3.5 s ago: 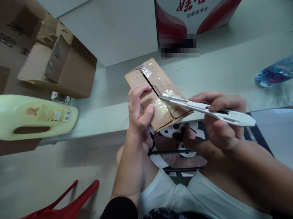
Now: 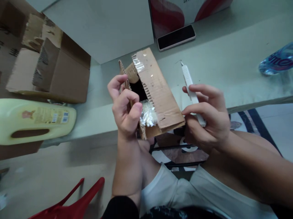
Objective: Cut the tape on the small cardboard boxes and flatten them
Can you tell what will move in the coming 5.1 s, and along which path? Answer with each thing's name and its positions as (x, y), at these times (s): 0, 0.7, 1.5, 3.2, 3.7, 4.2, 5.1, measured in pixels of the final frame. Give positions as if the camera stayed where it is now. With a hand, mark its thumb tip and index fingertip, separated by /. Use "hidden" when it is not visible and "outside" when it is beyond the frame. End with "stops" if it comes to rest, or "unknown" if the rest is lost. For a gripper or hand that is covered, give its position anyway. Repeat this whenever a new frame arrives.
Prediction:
small taped cardboard box: (151, 94) (156, 92) (156, 92) (159, 93) stops
white utility knife: (192, 92) (180, 86) (180, 86) hidden hidden (212, 138) (224, 139)
left hand: (141, 104)/(139, 108) (157, 102)/(151, 106) (148, 99)/(154, 107) (158, 110)/(159, 93) (155, 111)/(158, 94) (156, 110)/(158, 98) (156, 109)/(157, 101)
right hand: (187, 117)/(181, 117) (183, 117)/(171, 110) (183, 116)/(168, 114) unknown

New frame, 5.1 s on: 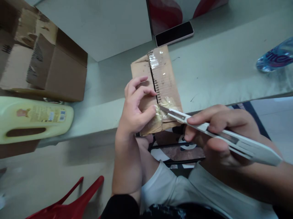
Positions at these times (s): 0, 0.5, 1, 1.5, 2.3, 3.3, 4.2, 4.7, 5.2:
small taped cardboard box: hidden hidden (150, 88) (148, 86) (142, 85) (152, 70) (154, 70) (153, 74) (142, 86)
white utility knife: (219, 134) (213, 132) (216, 133) (215, 96) (221, 78) (191, 85) stops
left hand: (153, 106)/(153, 98) (155, 108)/(155, 102) (127, 107)/(129, 99) (136, 106)/(135, 99) (126, 103)/(126, 96) unknown
right hand: (198, 147)/(202, 134) (197, 146)/(201, 136) (215, 144)/(209, 134) (226, 90)/(219, 96) (206, 92)/(212, 88) (176, 99)/(174, 79) (193, 74)/(190, 87) (198, 77)/(191, 80) (194, 74)/(190, 77)

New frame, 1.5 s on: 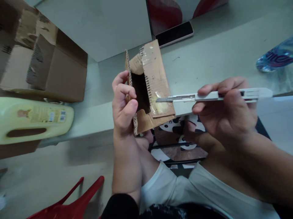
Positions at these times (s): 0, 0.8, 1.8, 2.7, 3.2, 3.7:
small taped cardboard box: hidden (142, 85) (152, 71) (154, 70) (153, 75) (143, 86)
white utility knife: (215, 96) (222, 78) (192, 85) stops
left hand: (136, 106)/(135, 99) (126, 103)/(126, 96) unknown
right hand: (227, 91)/(220, 96) (207, 92)/(213, 88) (176, 99)/(175, 79) (194, 74)/(190, 87) (199, 77)/(191, 80) (194, 74)/(191, 77)

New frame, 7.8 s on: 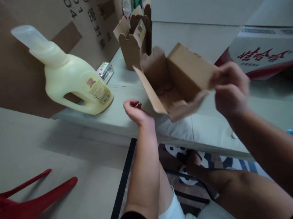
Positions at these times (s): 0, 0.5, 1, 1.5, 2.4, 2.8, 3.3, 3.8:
cardboard box with torn flaps: (174, 82) (217, 121) (207, 120) (213, 123) (200, 88) (229, 91) (206, 115) (200, 116)
left hand: (129, 101)/(132, 103) (177, 82)/(193, 89) (199, 88)/(201, 91) (205, 97)/(202, 91) (179, 87)/(182, 88) (201, 99)/(195, 114) (204, 94)/(195, 85) (204, 98)/(197, 93)
right hand: (210, 86)/(212, 84) outside/(270, 124) (256, 134)/(255, 124) (258, 137)/(246, 129) (266, 127)/(230, 115) (262, 131)/(256, 109) (261, 133)/(245, 121) (250, 120)/(240, 114)

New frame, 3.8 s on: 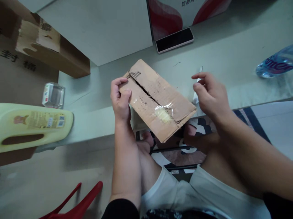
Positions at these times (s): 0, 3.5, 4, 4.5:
white utility knife: (197, 90) (200, 91) (186, 91) (185, 79)
cardboard box with torn flaps: (157, 99) (156, 100) (147, 102) (138, 104)
left hand: (128, 88)/(125, 82) (122, 87)/(122, 80) unknown
right hand: (191, 86)/(187, 81) (188, 95)/(189, 89) (175, 105)/(175, 99) (186, 103)/(174, 92)

